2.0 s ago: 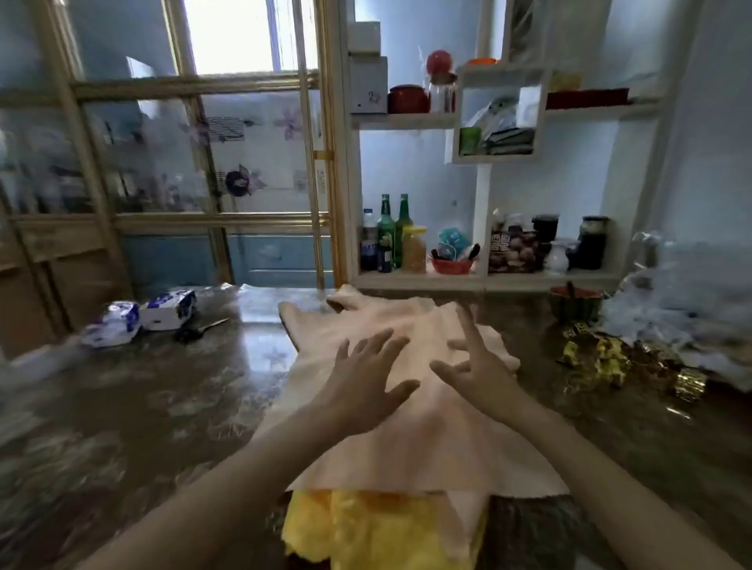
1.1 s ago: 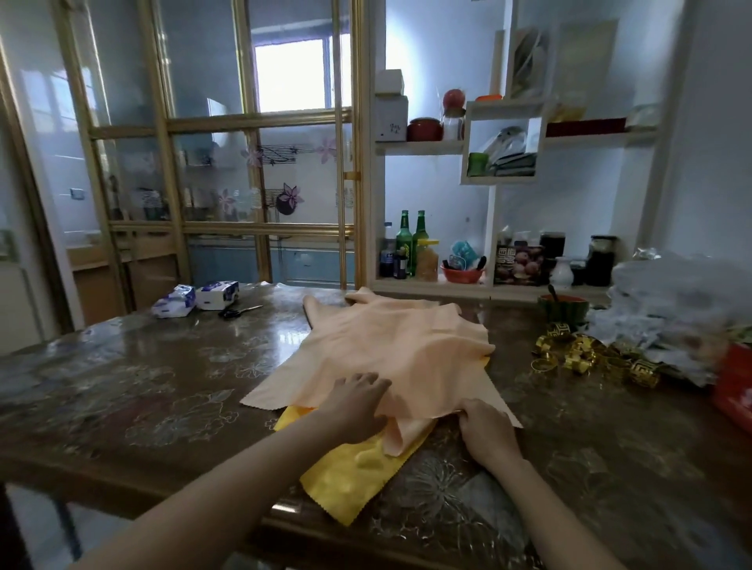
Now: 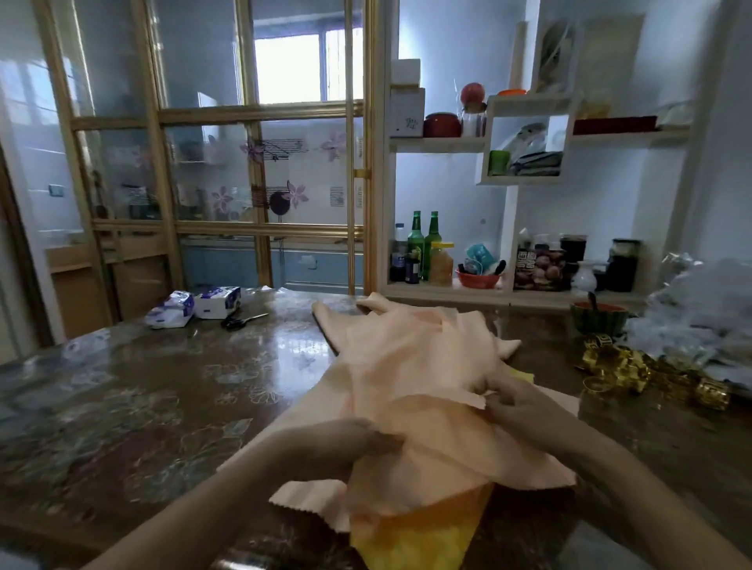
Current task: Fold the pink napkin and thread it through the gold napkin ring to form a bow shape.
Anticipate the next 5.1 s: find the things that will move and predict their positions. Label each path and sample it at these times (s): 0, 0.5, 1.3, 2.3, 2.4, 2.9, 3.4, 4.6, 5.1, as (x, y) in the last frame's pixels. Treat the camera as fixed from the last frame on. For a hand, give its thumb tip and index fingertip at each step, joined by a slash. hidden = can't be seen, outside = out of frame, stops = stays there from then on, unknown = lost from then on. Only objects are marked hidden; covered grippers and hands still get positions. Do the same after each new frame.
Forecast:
pink cloth napkin: (423, 411) (406, 416) (576, 380) (509, 432) (502, 431) (505, 438) (542, 429) (498, 513) (528, 515)
pile of pink cloth napkins: (399, 329) (399, 329) (416, 362) (365, 336) (383, 340) (415, 398) stops
yellow satin napkin: (417, 535) (417, 535) (355, 446) (208, 395) (233, 402) (205, 427) stops
left hand: (404, 437)/(411, 453) (372, 376)/(387, 390) (499, 436)/(476, 375) (315, 380)/(299, 355) (373, 368)/(367, 342) (447, 421)/(444, 416) (517, 373)/(507, 376) (409, 418)/(404, 398) (462, 484)/(452, 456)
right hand: (465, 395)/(456, 399) (433, 397)/(419, 396) (649, 367)/(659, 344) (468, 417)/(464, 375) (493, 407)/(478, 376) (558, 412)/(554, 409) (682, 499)/(679, 490) (656, 444)/(646, 405) outside/(494, 563)

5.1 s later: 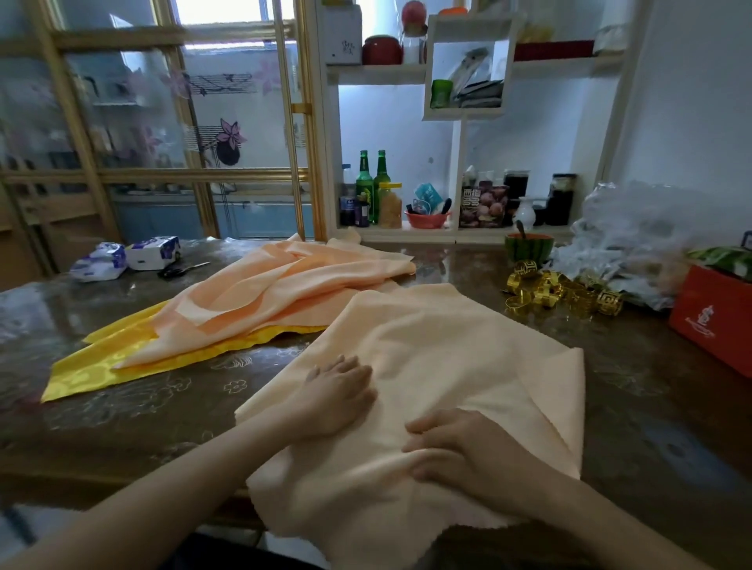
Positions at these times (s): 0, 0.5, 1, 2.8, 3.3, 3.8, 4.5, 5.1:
pink cloth napkin: (423, 400) (444, 338) (439, 330) (406, 381) (392, 391) (420, 396) (447, 399) (399, 384)
left hand: (376, 386)/(373, 367) (363, 428)/(373, 382) (299, 278)/(323, 276) unknown
right hand: (405, 461)/(391, 439) (481, 355)/(478, 363) (461, 358)/(465, 371) (673, 397)/(670, 381) (398, 370)/(404, 346) (407, 366)/(411, 343) (420, 376)/(434, 346) (404, 361)/(398, 326)

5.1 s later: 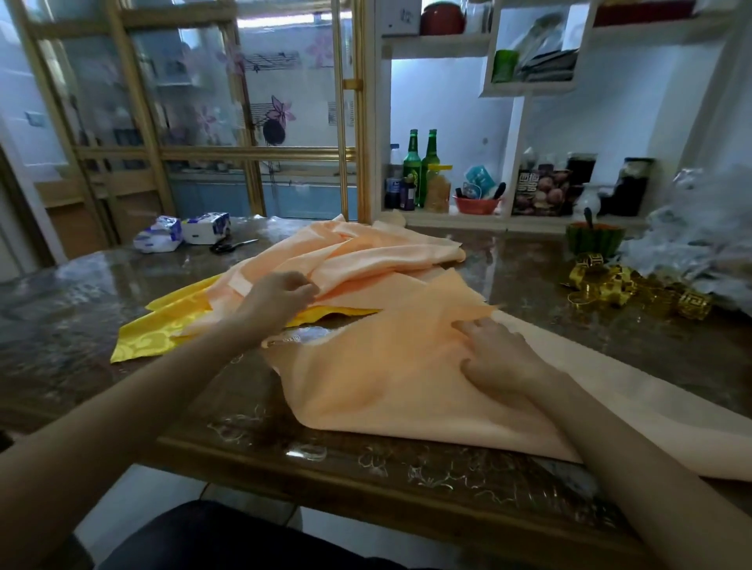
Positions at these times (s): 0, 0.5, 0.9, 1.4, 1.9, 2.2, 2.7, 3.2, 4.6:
pink cloth napkin: (452, 376) (420, 367) (415, 351) (448, 362) (448, 395) stops
left hand: (320, 284)/(321, 291) (266, 364)/(247, 371) (351, 384)/(372, 356) (355, 381)/(372, 376) (430, 399)/(410, 355) (413, 403)/(397, 360) (420, 394)/(404, 355) (380, 338)/(377, 314) (415, 309)/(427, 308)
right hand: (457, 352)/(451, 316) (424, 342)/(429, 325) (430, 317)/(434, 303) (496, 401)/(466, 391) (469, 396)/(466, 363) (459, 391)/(456, 358) (468, 382)/(465, 351) (520, 349)/(513, 332) (480, 313)/(467, 306)

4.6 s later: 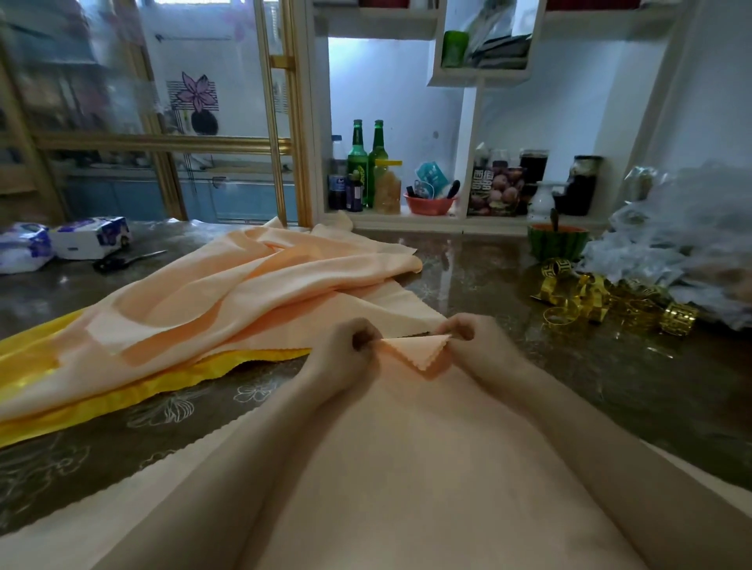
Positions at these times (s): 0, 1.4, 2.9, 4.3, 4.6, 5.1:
left hand: (365, 345)/(380, 343) (401, 359)/(405, 363) (402, 348)/(404, 349) (400, 363)/(404, 363) (395, 359)/(404, 356) (392, 360)/(403, 358)
right hand: (448, 347)/(432, 339) (423, 356)/(419, 362) (428, 358)/(421, 357) (421, 364)/(420, 370) (428, 365)/(420, 366) (424, 357)/(416, 358)

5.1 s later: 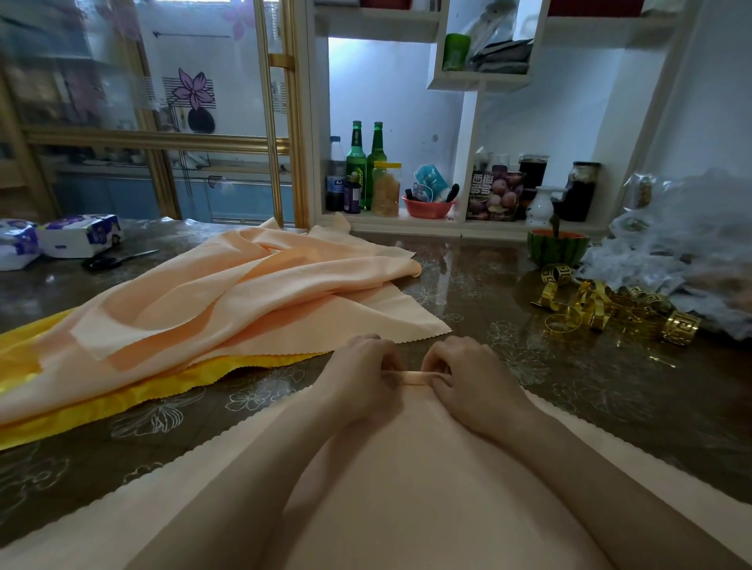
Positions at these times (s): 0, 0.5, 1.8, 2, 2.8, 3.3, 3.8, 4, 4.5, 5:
pink cloth napkin: (411, 482) (414, 491) (414, 494) (417, 494) (416, 498) (412, 494) (414, 498) (418, 502) (414, 471) (414, 477)
left hand: (392, 369)/(403, 367) (396, 374)/(403, 376) (390, 384)/(401, 378) (398, 383)/(402, 382) (396, 378)/(405, 377) (397, 384)/(408, 393) (400, 389)/(407, 375) (384, 387)/(403, 386) (378, 362)/(392, 358) (384, 377)/(393, 381)
right hand: (425, 366)/(417, 367) (427, 371)/(417, 379) (425, 377)/(419, 378) (427, 381)/(421, 386) (421, 379)/(417, 375) (427, 381)/(417, 389) (433, 400)/(433, 392) (437, 396)/(432, 396) (437, 367)/(431, 364) (434, 379)/(427, 383)

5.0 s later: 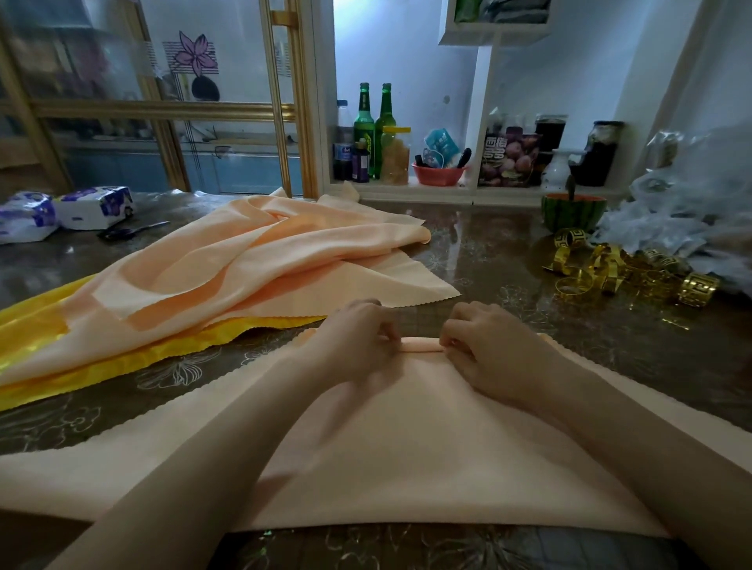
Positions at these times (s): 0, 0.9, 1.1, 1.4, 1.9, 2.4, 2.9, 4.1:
pink cloth napkin: (421, 429) (423, 429) (421, 428) (422, 426) (425, 431) (429, 430) (430, 419) (428, 405)
left hand: (392, 336)/(401, 341) (405, 334)/(397, 337) (399, 333)/(389, 343) (397, 334)/(398, 332) (399, 353)/(406, 351) (407, 351)/(413, 341) (415, 347)/(411, 350) (398, 354)/(397, 359)
right hand: (442, 338)/(435, 342) (443, 340)/(440, 341) (441, 340)/(436, 341) (443, 343)/(440, 339) (445, 354)/(441, 355) (453, 359)/(443, 354) (441, 353)/(433, 358) (453, 360)/(450, 366)

